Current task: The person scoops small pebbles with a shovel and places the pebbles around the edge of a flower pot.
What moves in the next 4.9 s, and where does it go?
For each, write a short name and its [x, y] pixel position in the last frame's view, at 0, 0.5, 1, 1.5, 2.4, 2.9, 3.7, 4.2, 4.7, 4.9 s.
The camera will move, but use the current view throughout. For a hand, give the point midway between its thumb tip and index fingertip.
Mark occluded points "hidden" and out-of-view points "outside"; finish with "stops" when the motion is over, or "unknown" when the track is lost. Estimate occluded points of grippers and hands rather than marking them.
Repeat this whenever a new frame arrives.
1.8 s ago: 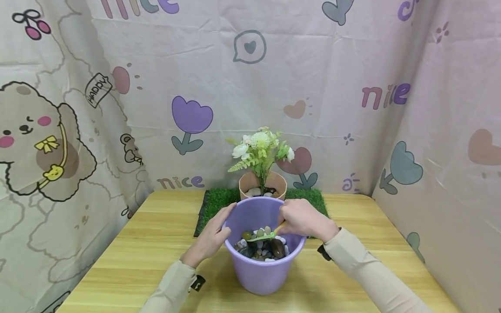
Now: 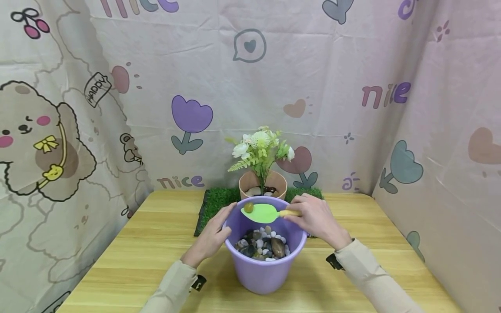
green shovel with orange handle: [272, 213] [272, 213] [278, 205] [275, 196] [277, 194] [279, 198] [279, 219] [280, 239] [282, 244] [284, 238]
small round yellow-brown pebble: [249, 208] [254, 209] [264, 202] [264, 194] hidden hidden [267, 194] stops
large oval brown pebble: [277, 248] [277, 248] [277, 248] [277, 248] [277, 248] [277, 248] [277, 248] [277, 248] [275, 240] [274, 237]
right hand: [279, 218] [281, 217] [287, 210] [285, 202] [284, 199] [285, 205] [285, 222] [290, 233] [283, 236] [282, 230]

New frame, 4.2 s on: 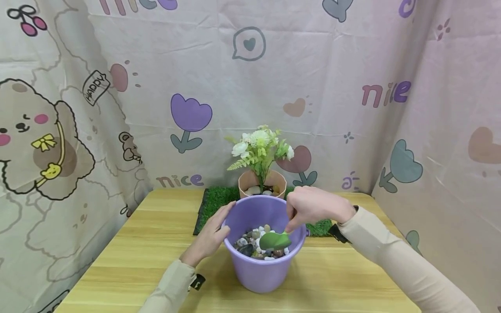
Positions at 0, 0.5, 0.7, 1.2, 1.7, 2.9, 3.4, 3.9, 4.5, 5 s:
green shovel with orange handle: [279, 238] [281, 244] [283, 238] [277, 233] [275, 227] [276, 234] [273, 225] [273, 222] stops
large oval brown pebble: [278, 251] [275, 242] [273, 238] [270, 229] [261, 221] [259, 229] [258, 221] [255, 215] [255, 211] [254, 211]
right hand: [289, 232] [282, 235] [282, 230] [284, 232] [282, 232] [283, 236] [279, 229] [278, 224] stops

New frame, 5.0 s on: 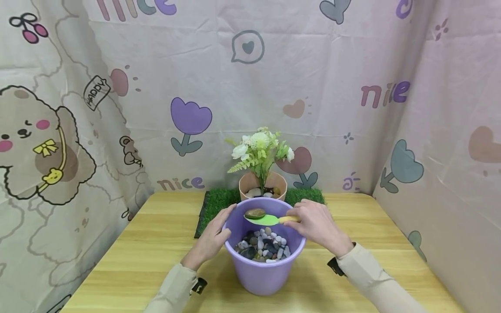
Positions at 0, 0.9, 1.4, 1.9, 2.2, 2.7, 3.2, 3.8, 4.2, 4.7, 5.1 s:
green shovel with orange handle: [272, 220] [271, 217] [273, 215] [281, 195] [277, 190] [268, 190] [267, 185] [275, 187] [284, 191] [301, 199] [309, 204]
large oval brown pebble: [254, 213] [253, 208] [255, 207] [265, 189] [264, 187] [256, 189] [250, 188] stops
right hand: [280, 223] [281, 222] [284, 219] [291, 199] [284, 192] [275, 191] [274, 188] [282, 192] [295, 201] [312, 212] [319, 220]

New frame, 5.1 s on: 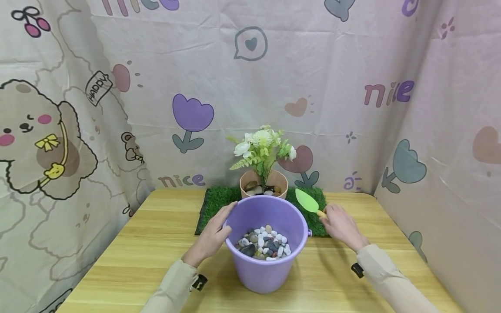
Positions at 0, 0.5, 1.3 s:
green shovel with orange handle: [310, 203] [332, 210] [344, 224]
right hand: [319, 219] [336, 230] [349, 241]

